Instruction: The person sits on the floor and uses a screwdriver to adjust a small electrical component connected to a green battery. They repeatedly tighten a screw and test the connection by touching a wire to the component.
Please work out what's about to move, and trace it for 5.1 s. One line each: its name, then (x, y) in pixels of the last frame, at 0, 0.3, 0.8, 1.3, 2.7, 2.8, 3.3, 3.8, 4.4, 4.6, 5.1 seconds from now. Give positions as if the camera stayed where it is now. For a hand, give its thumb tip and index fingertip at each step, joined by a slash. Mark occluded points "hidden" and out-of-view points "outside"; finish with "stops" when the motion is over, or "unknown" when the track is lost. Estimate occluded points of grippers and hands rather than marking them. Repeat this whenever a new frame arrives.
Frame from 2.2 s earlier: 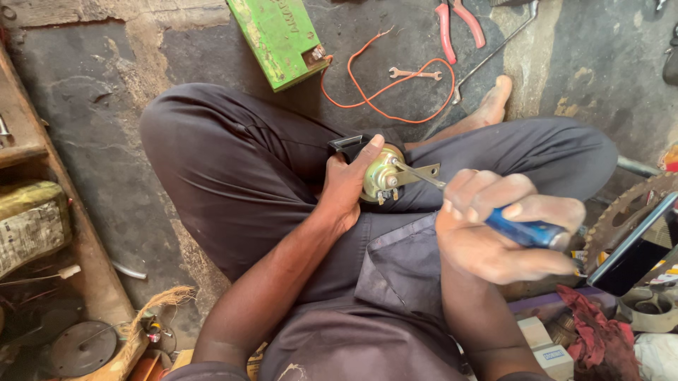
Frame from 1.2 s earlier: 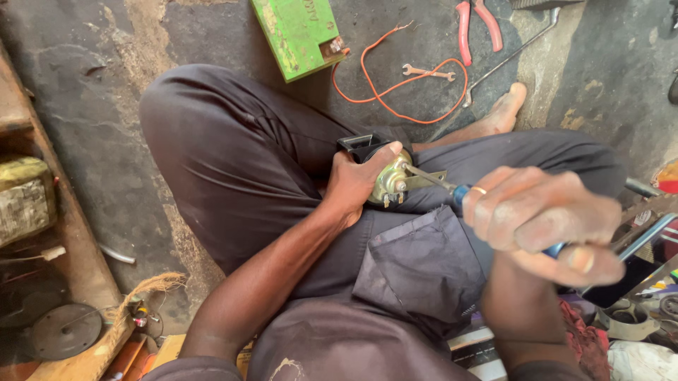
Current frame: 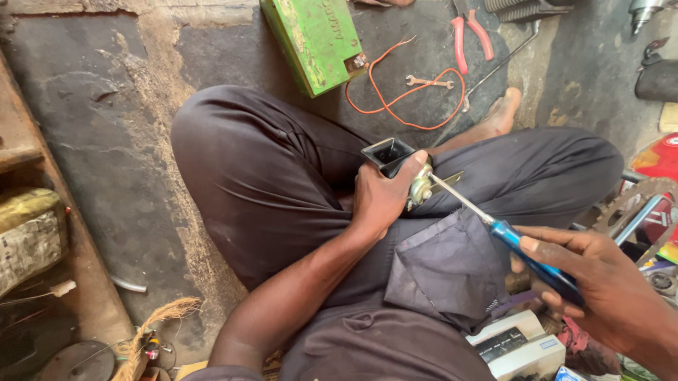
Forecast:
blue-handled screwdriver: (500, 230) (500, 226) (505, 221) (513, 220) (490, 220) (488, 224) (487, 232) (488, 228) (494, 223) stops
left hand: (421, 157)/(417, 167) (423, 157)/(419, 168) (425, 159)/(420, 167) (428, 160)/(420, 171) (419, 153)/(414, 159) (423, 161)/(414, 158) (423, 174)/(415, 160) (417, 156)/(411, 161) (411, 148)/(407, 159) (414, 150)/(408, 159) (403, 146)/(399, 151)
right hand: (532, 244)/(513, 236) (533, 243)/(516, 236) (528, 263)/(517, 213) (515, 246)/(518, 202) (505, 244)/(486, 220) (503, 250)/(486, 221) (498, 255)/(486, 216) (497, 229)/(490, 247) (508, 224)/(487, 218) (501, 231)/(495, 221) (512, 229)/(491, 213)

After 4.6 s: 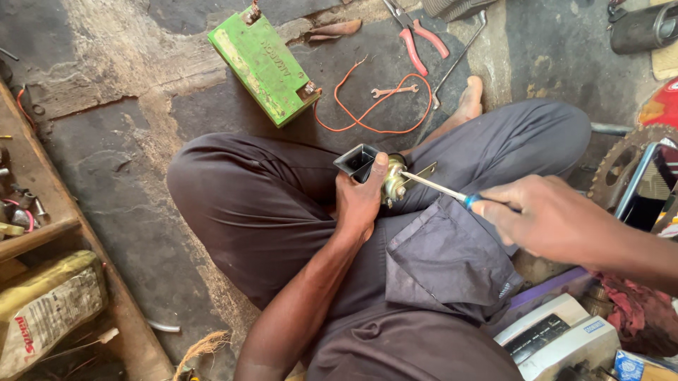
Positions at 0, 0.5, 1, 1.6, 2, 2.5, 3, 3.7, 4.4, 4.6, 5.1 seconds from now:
blue-handled screwdriver: (472, 202) (472, 204) (460, 201) (474, 202) (476, 205) (467, 216) (467, 213) (472, 211) (479, 211) (479, 207) (474, 211)
left hand: (385, 155)/(385, 164) (375, 153)/(378, 159) (375, 154)/(377, 159) (377, 152)/(381, 157) (380, 152)/(381, 157) (400, 166)/(390, 162) (392, 159)/(387, 161) (395, 160)/(388, 163) (397, 162)/(392, 166) (399, 161)/(393, 166) (400, 167)/(388, 163)
right hand: (480, 212)/(480, 205) (488, 208)/(472, 198) (477, 228)/(466, 190) (491, 229)/(481, 191) (491, 231)/(483, 194) (466, 233)/(439, 184) (463, 230)/(433, 180) (493, 217)/(472, 212) (491, 214)/(476, 212) (493, 233)/(490, 197) (482, 232)/(471, 194)

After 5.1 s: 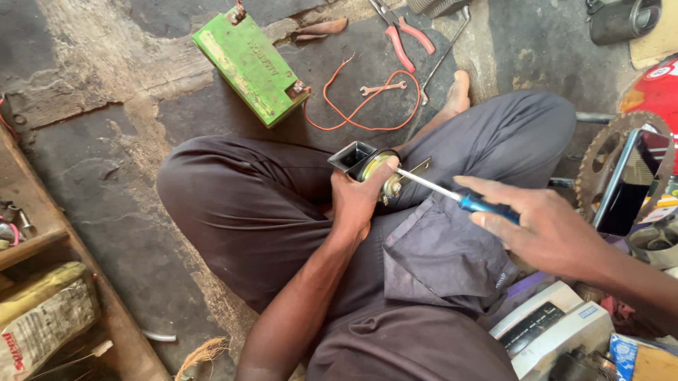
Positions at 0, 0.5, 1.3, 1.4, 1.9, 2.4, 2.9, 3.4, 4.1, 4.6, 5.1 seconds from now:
left hand: (393, 161)/(381, 159) (397, 165)/(385, 159) (376, 151)/(377, 155) (377, 151)/(376, 155) (380, 154)/(379, 157) (381, 156)/(382, 160) (377, 154)/(379, 158) (395, 174)/(386, 161) (395, 173)/(385, 158) (399, 176)/(388, 159) (400, 177)/(389, 159)
right hand: (476, 222)/(464, 185) (468, 224)/(449, 175) (474, 224)/(450, 198) (472, 222)/(442, 198) (472, 223)/(447, 184) (484, 213)/(479, 221) (473, 218)/(458, 193) (476, 218)/(451, 196) (486, 223)/(467, 188) (487, 218)/(467, 206) (490, 213)/(474, 197)

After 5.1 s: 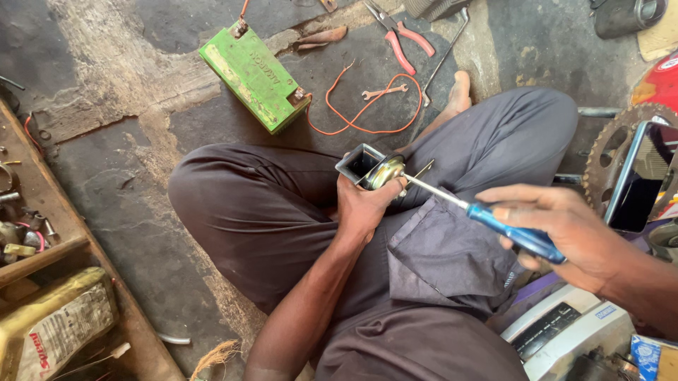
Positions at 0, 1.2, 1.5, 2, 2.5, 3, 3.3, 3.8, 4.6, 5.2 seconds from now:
black and brass electric horn: (378, 171) (379, 171) (376, 171) (378, 172) (380, 174) (379, 166) (377, 168) (376, 166) (360, 179) (258, 271)
blue-handled screwdriver: (476, 212) (478, 208) (476, 204) (476, 211) (489, 212) (491, 209) (490, 215) (476, 199) (586, 232) (548, 86)
left hand: (404, 180)/(393, 163) (403, 180)/(392, 162) (401, 179)/(390, 163) (402, 181)/(390, 163) (405, 182)/(392, 163) (406, 173)/(391, 157) (402, 174)/(386, 160) (401, 173)/(388, 159) (366, 172)/(357, 157) (261, 278)/(237, 254)
right hand: (496, 214)/(480, 198) (490, 224)/(482, 194) (492, 225)/(480, 201) (499, 213)/(490, 218) (489, 223)/(491, 194) (486, 217)/(485, 184) (482, 212)/(482, 182) (497, 210)/(473, 174) (506, 214)/(480, 168) (415, 54)/(412, 16)

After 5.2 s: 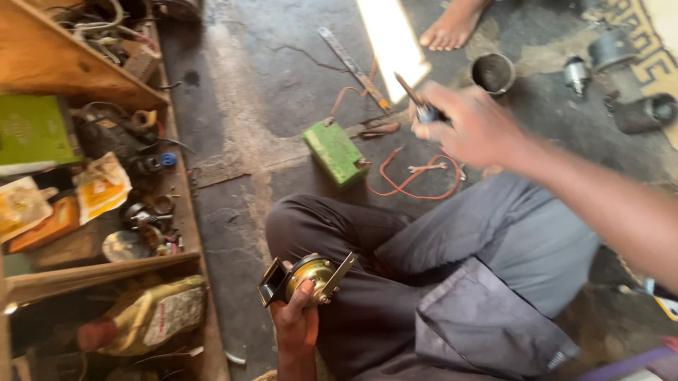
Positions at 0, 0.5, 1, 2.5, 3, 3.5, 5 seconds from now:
black and brass electric horn: (306, 280) (307, 268) (309, 262) (394, 196) (400, 193) (398, 196) (389, 195)
blue-handled screwdriver: (424, 109) (435, 126) (422, 118) stops
left hand: (307, 285)/(294, 265) (303, 261)/(296, 252) (296, 249)/(293, 246) (398, 182)/(392, 167) (407, 182)/(397, 178) (406, 185)/(397, 176) (389, 182)/(384, 162)
right hand: (419, 128)/(419, 111) (433, 135)/(435, 119) (411, 152)/(399, 136) (391, 146)/(382, 141) (398, 151)/(396, 149) (398, 156)/(386, 151) (381, 149)/(377, 153)

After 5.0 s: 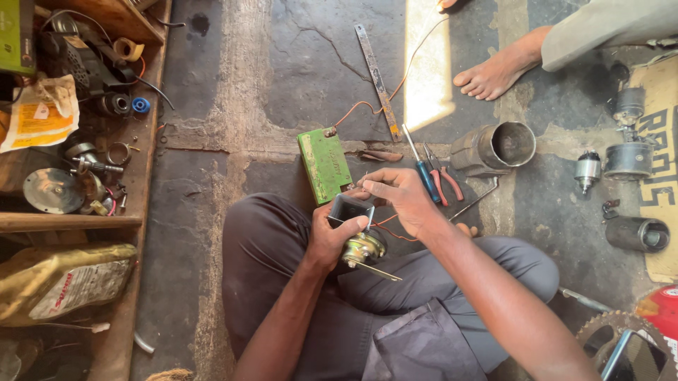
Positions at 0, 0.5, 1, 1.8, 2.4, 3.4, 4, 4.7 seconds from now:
black and brass electric horn: (359, 234) (360, 241) (358, 241) (333, 214) (315, 195) (321, 196) stops
orange test wire: (391, 220) (393, 217) (392, 216) (403, 202) (379, 222) stops
left hand: (364, 221)/(365, 197) (366, 228)/(374, 202) (363, 227)/(372, 202) (303, 188)/(335, 184) (316, 192)/(310, 181) (326, 196)/(310, 182) (319, 190)/(315, 178) (312, 187)/(316, 177)
right hand: (368, 183)/(362, 183) (379, 177)/(373, 179) (384, 177)/(372, 178) (404, 156)/(395, 150) (368, 210)/(369, 204) (362, 206)/(363, 200) (369, 207)/(357, 198) (363, 195)/(356, 194)

